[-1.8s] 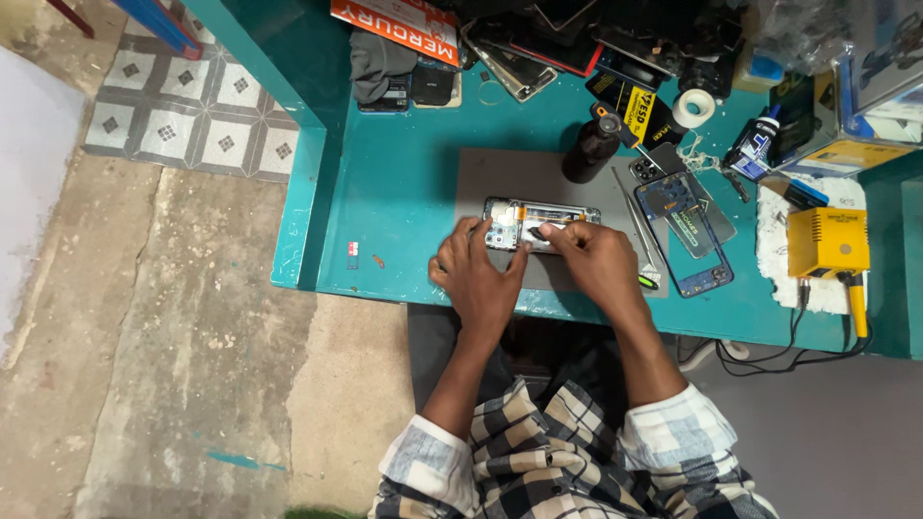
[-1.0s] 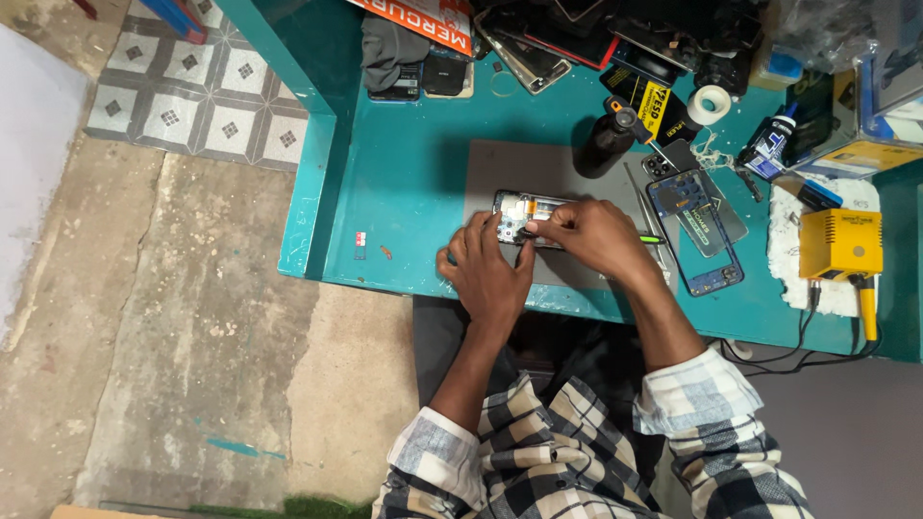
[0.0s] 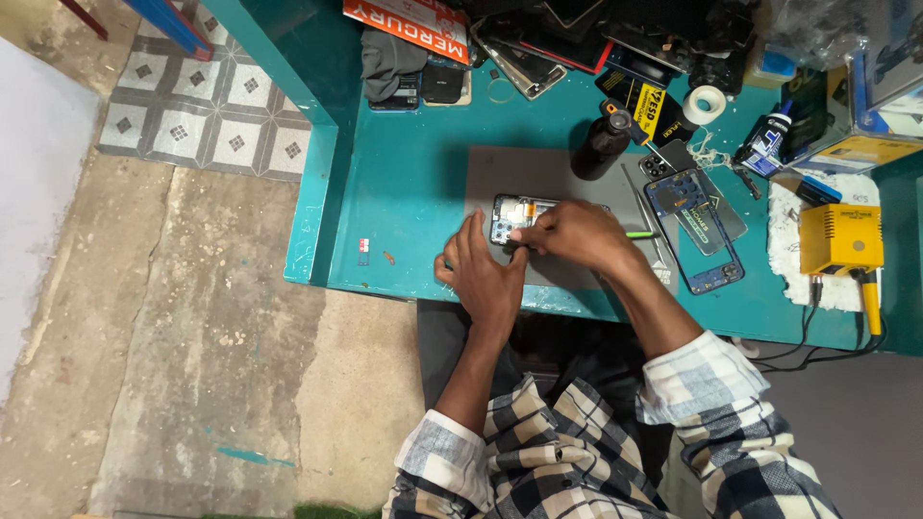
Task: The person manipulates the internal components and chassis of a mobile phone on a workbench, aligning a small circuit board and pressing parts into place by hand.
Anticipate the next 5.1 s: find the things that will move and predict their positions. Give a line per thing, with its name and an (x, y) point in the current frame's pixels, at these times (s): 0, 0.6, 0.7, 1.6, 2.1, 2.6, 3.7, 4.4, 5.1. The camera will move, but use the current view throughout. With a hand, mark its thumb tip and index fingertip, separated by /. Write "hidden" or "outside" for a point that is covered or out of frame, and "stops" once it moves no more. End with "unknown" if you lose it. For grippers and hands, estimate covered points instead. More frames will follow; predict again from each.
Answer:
green-handled brush: (630, 235) (630, 232) (647, 232) (650, 234) (639, 229) hidden (714, 223) stops
left hand: (523, 251)/(475, 212) (523, 248)/(472, 211) (519, 252)/(472, 211) (531, 243)/(475, 213) (527, 248)/(484, 212) (530, 244)/(496, 220) (500, 237)/(494, 217) (502, 237)/(499, 219) (517, 250)/(521, 234)
right hand: (514, 235)/(542, 249) (513, 232)/(546, 249) (520, 239)/(553, 255) (529, 214)/(562, 238) (513, 228)/(550, 247) (550, 260)/(590, 279) (531, 255)/(529, 238) stops

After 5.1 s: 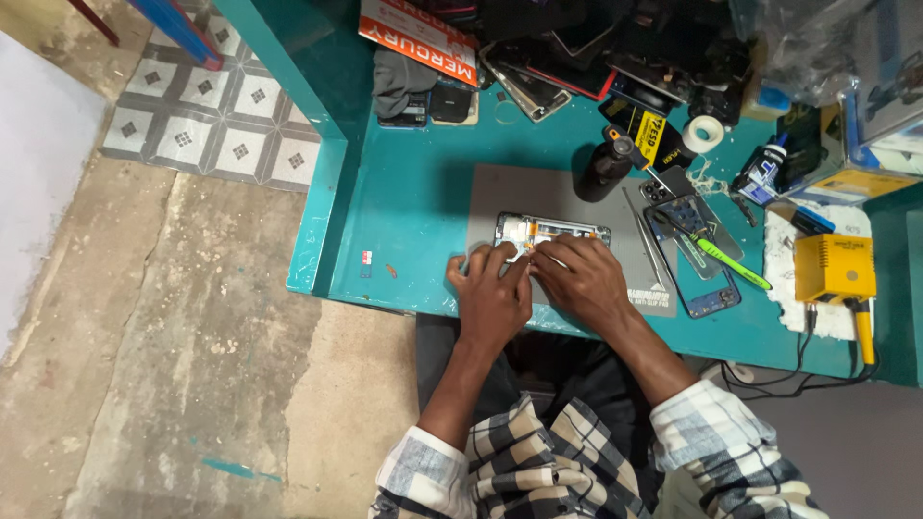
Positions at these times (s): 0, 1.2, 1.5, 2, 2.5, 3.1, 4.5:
left hand: (523, 271)/(528, 255) (531, 271)/(527, 258) (530, 271)/(527, 260) (529, 271)/(528, 259) (524, 267)/(521, 257) (506, 263)/(501, 247) (508, 270)/(503, 210)

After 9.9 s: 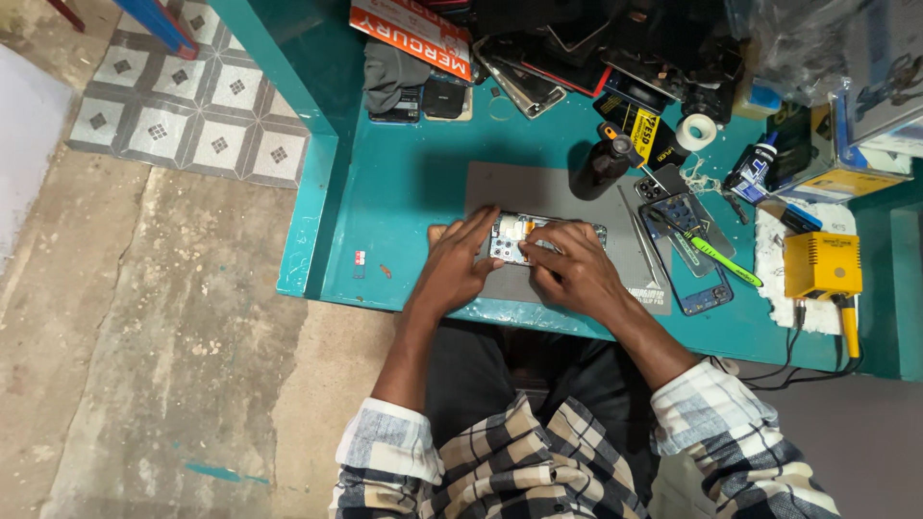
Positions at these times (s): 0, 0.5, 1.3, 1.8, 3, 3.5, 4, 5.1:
right hand: (538, 268)/(523, 248) (537, 268)/(524, 248) (538, 263)/(525, 246) (541, 261)/(525, 246) (538, 271)/(526, 246) (544, 258)/(536, 250) (543, 251)/(530, 250) (547, 248)/(526, 249)

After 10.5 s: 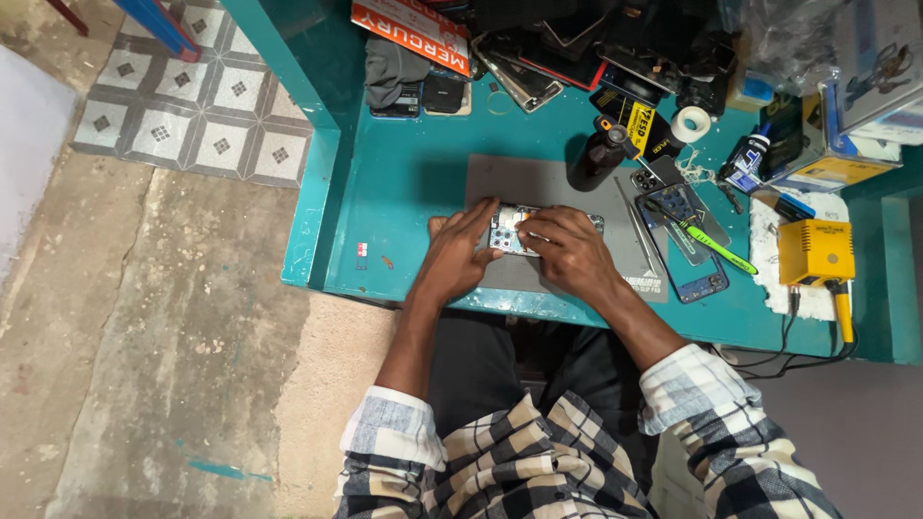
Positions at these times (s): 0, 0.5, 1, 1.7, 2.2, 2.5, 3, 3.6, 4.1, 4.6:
opened phone with exposed circuit board: (541, 234) (541, 234) (541, 236) (533, 240) (530, 248) (533, 250) stops
left hand: (502, 255)/(494, 200) (502, 253)/(494, 198) (500, 258)/(497, 197) (521, 234)/(527, 223) (525, 243)/(530, 236) (527, 249)/(528, 245) (526, 248)/(529, 239) (528, 253)/(530, 244) (528, 255)/(531, 244) (527, 259)/(526, 256)
right hand: (539, 247)/(523, 237) (536, 253)/(528, 244) (525, 260)/(523, 210) (525, 247)/(542, 192) (526, 237)/(537, 204) (525, 237)/(532, 209) (526, 235)/(532, 209) (527, 241)/(530, 212) (527, 239)/(531, 215) (529, 246)/(532, 217)

